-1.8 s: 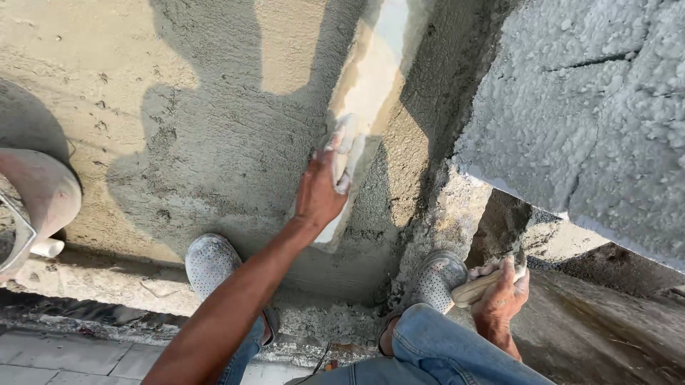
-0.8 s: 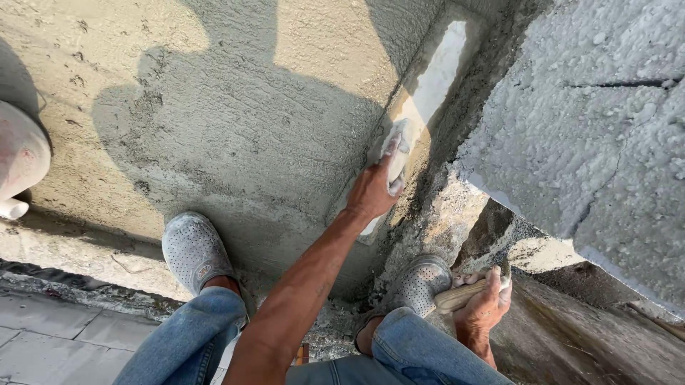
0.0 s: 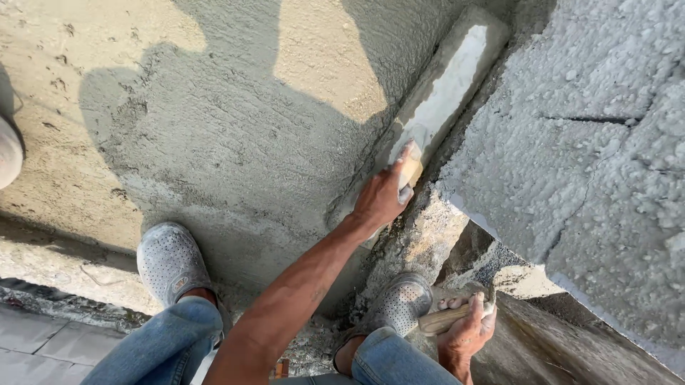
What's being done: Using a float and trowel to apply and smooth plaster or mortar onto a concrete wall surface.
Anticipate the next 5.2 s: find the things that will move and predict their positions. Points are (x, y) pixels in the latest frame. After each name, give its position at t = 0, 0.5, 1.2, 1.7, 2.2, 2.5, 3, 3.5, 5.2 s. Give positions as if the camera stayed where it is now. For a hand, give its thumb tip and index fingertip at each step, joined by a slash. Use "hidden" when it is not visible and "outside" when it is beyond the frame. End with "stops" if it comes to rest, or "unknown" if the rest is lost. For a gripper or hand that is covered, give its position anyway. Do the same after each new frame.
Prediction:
long rectangular plastering float: (420, 128) (427, 120) (419, 140) outside hidden outside outside outside hidden
pointed trowel with wooden handle: (473, 308) (469, 296) (473, 298) (418, 216) (360, 128) (102, 89) outside outside (318, 121)
left hand: (405, 185)/(401, 136) (408, 185)/(405, 145) (402, 198)/(396, 150) (62, 14)/outside unknown

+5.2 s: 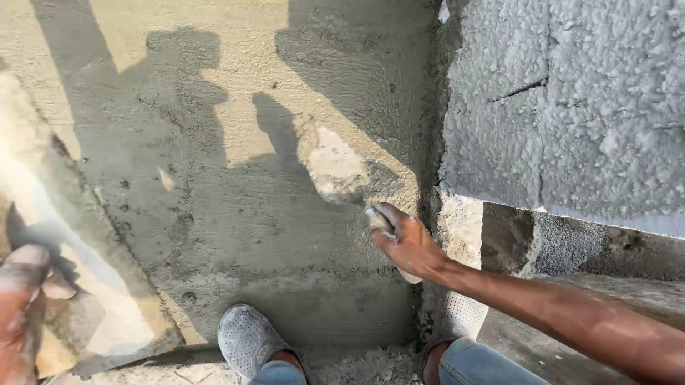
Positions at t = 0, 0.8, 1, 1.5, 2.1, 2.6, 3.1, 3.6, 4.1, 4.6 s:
long rectangular plastering float: hidden (257, 118) (270, 131) (283, 139) (301, 140) (318, 136) (332, 106) (352, 86) (370, 89) (380, 90)
pointed trowel with wooden handle: (345, 176) (408, 85) (402, 88) (337, 108) (411, 104) (393, 185) (390, 179) (403, 156) (407, 154) (411, 158)
right hand: (370, 235)/(369, 220) (409, 113)/(410, 113) (409, 101)/(405, 110) (355, 122)/(357, 133) (396, 161)/(397, 167) (409, 219)/(407, 225) (404, 207)/(398, 216) (410, 193)/(403, 196) (417, 192)/(405, 194) (419, 191)/(409, 192)

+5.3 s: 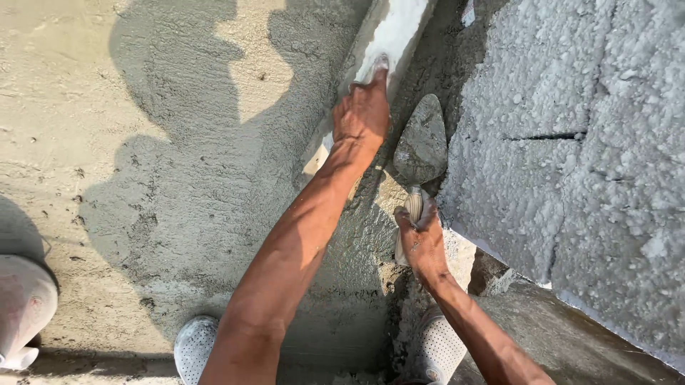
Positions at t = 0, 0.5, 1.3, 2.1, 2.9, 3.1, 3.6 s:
long rectangular plastering float: (372, 70) (296, 154) (290, 157) (290, 159) (285, 153) (280, 151) (315, 150)
pointed trowel with wooden handle: (420, 155) (392, 116) (407, 121) (408, 69) (433, 58) (436, 63) (429, 278)
left hand: (372, 100)/(380, 70) (297, 188)/(277, 143) (293, 197)/(268, 154) (296, 195)/(271, 159) (289, 188)/(259, 158) (283, 191)/(254, 157) (317, 193)/(290, 148)
right hand: (401, 213)/(413, 198) (393, 152)/(397, 144) (381, 148)/(389, 142) (397, 91)/(392, 98) (417, 75)/(416, 81) (402, 100)/(411, 100) (470, 368)/(465, 334)

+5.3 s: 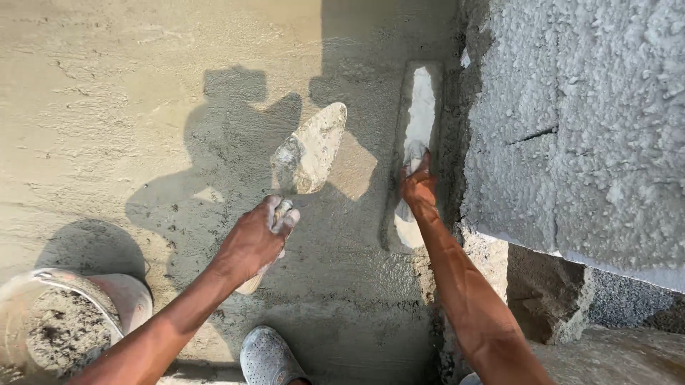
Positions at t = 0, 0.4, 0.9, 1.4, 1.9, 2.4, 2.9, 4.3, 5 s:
long rectangular plastering float: (417, 157) (416, 158) (413, 181) (410, 149) (392, 144) (413, 188) (365, 150) (283, 224) (268, 298)
pointed trowel with wooden handle: (305, 163) (231, 211) (229, 245) (214, 264) (223, 251) (233, 242) (223, 263) (206, 275) outside
left hand: (295, 214)/(279, 196) (235, 297)/(225, 285) (240, 321)/(244, 318) (224, 350)/(226, 340) (229, 330)/(233, 322) (242, 316)/(248, 309) (233, 336)/(238, 329) (219, 354)/(230, 344) outside
right hand: (401, 161)/(423, 142) (416, 158)/(432, 140) (407, 193)/(434, 177) (406, 157)/(431, 135) (380, 161)/(402, 138) (409, 205)/(425, 194) (377, 155)/(367, 159) (295, 253)/(305, 218) (292, 320)/(277, 285)

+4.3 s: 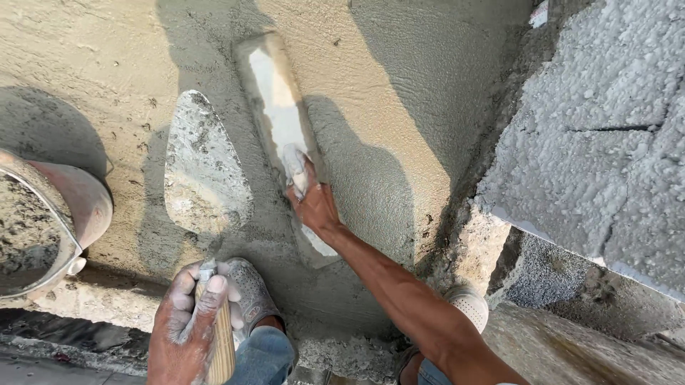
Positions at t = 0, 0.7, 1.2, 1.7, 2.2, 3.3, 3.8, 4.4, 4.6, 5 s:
long rectangular plastering float: (289, 150) (258, 226) (253, 229) (253, 221) (267, 221) (417, 162) (465, 110) (442, 120) (461, 94) (460, 102)
pointed trowel with wooden handle: (208, 187) outside outside outside outside outside (308, 148) (288, 160) (273, 146) (279, 158)
left hand: (218, 277)/(226, 268) outside outside outside outside (470, 41)/(473, 30) (276, 232)/(262, 194) (257, 243)/(236, 214) (253, 244)/(232, 213) (259, 250)/(242, 223)
right hand: (296, 185)/(314, 149) (282, 253)/(271, 215) (274, 260)/(267, 222) (273, 253)/(268, 214) (289, 253)/(288, 214) (413, 188)/(431, 166) (461, 112)/(483, 103) (454, 134)/(462, 125) (452, 128)/(454, 120) (448, 130)/(448, 124)

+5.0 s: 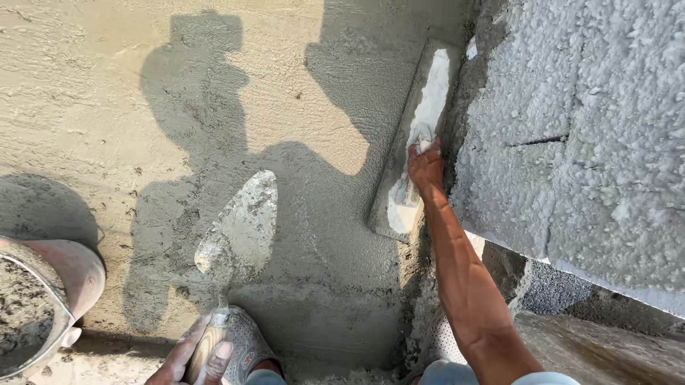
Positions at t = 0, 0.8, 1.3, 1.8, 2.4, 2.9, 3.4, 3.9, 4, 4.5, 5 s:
long rectangular plastering float: (418, 139) (408, 156) (385, 137) (419, 145) (373, 192) (358, 166) (408, 174) (368, 140) (380, 147) (369, 137) (356, 115)
pointed trowel with wooden handle: (236, 244) (246, 216) (210, 264) (238, 233) (240, 230) (234, 248) (213, 279) (205, 290) (217, 285) (219, 269) (212, 271)
left hand: (224, 344)/(208, 317) (232, 316)/(218, 290) (210, 369)/(194, 341) (228, 335)/(213, 306) (230, 333)/(225, 305) (232, 344)/(220, 319) (216, 376)/(198, 352) (212, 380)/(201, 357) (211, 380)/(201, 359) (217, 372)/(201, 349) (214, 371)/(200, 344)
right hand: (414, 167)/(413, 162) (404, 180)/(424, 159) (382, 151)/(384, 141) (408, 186)/(414, 167) (364, 222)/(393, 205) (356, 197)/(376, 166) (403, 188)/(430, 172) (371, 164)/(384, 136) (379, 166)/(392, 139) (378, 157)/(384, 137) (370, 129)/(369, 125)

